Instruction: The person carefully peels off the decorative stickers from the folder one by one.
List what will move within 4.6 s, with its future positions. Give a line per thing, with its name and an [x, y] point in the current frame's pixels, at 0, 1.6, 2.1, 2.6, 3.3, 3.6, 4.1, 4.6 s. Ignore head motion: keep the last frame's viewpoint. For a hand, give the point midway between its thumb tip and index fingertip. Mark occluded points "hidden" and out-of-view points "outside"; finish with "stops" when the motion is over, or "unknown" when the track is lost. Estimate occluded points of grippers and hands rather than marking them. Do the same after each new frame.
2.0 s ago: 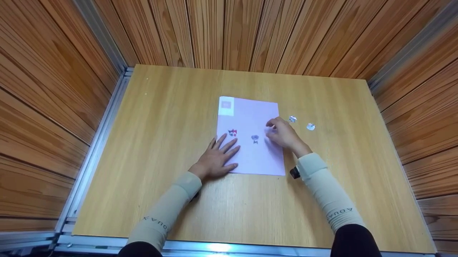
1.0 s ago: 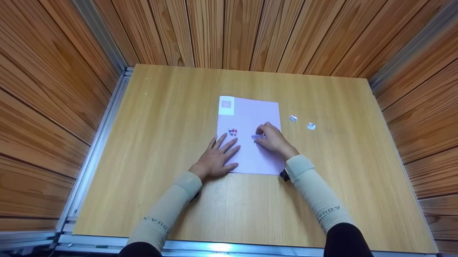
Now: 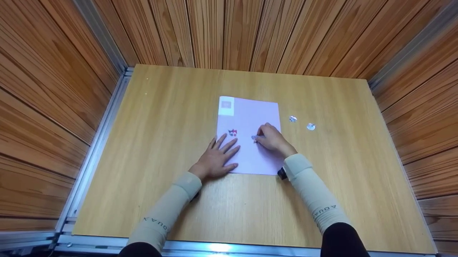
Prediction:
purple character sticker: [254, 138] hidden [255, 139] [255, 139] [258, 137] [264, 136] [283, 133] [293, 135]

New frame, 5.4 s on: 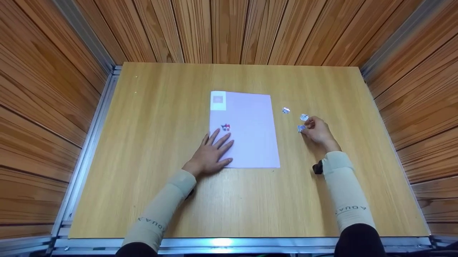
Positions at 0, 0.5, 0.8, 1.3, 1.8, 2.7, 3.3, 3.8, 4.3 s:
right hand: [307, 127] [307, 126] [307, 124] [291, 120] [269, 122] [237, 128] [233, 127] stops

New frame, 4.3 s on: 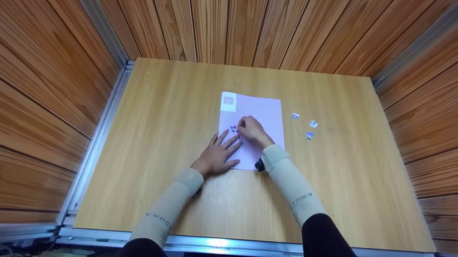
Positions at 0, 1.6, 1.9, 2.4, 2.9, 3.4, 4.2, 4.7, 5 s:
red and pink character sticker: [235, 128] [238, 127] [242, 126] [257, 125] [282, 121] [298, 126] stops
right hand: [242, 128] [247, 126] [250, 125] [265, 124] [290, 122] [306, 126] stops

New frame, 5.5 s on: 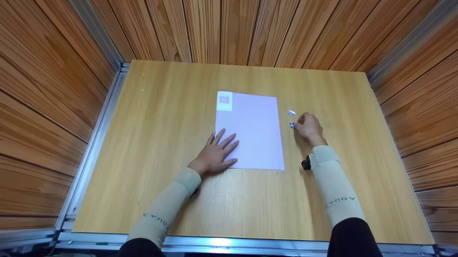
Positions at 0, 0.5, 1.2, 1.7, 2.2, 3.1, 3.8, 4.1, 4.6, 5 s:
left hand: [241, 152] [241, 152] [241, 152] [241, 152] [241, 151] [222, 126] [222, 136] [224, 139] [228, 144] [232, 144]
right hand: [300, 123] [293, 124] [275, 136] [261, 142] [251, 147] unknown

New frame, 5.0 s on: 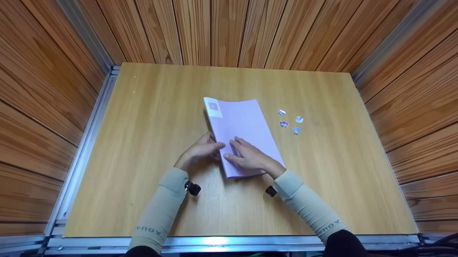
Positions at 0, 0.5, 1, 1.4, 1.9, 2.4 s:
pink folder: [241, 138] [245, 137] [248, 135] [244, 126] [244, 110] [239, 109]
left hand: [225, 144] [233, 141] [238, 137] [228, 136] [226, 137] [220, 134]
right hand: [232, 148] [230, 151] [239, 146] [244, 137] [260, 122] [264, 121]

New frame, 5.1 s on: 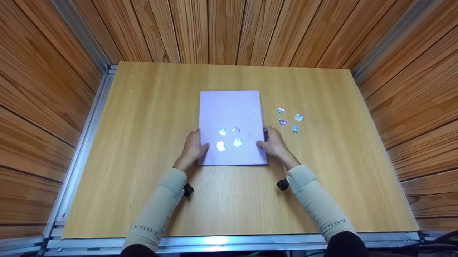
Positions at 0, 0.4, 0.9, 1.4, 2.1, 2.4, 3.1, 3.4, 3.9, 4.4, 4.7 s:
left hand: [206, 136] [211, 140] [218, 147] [219, 149] [222, 149] unknown
right hand: [264, 135] [264, 135] [264, 134] [257, 136] [244, 141] stops

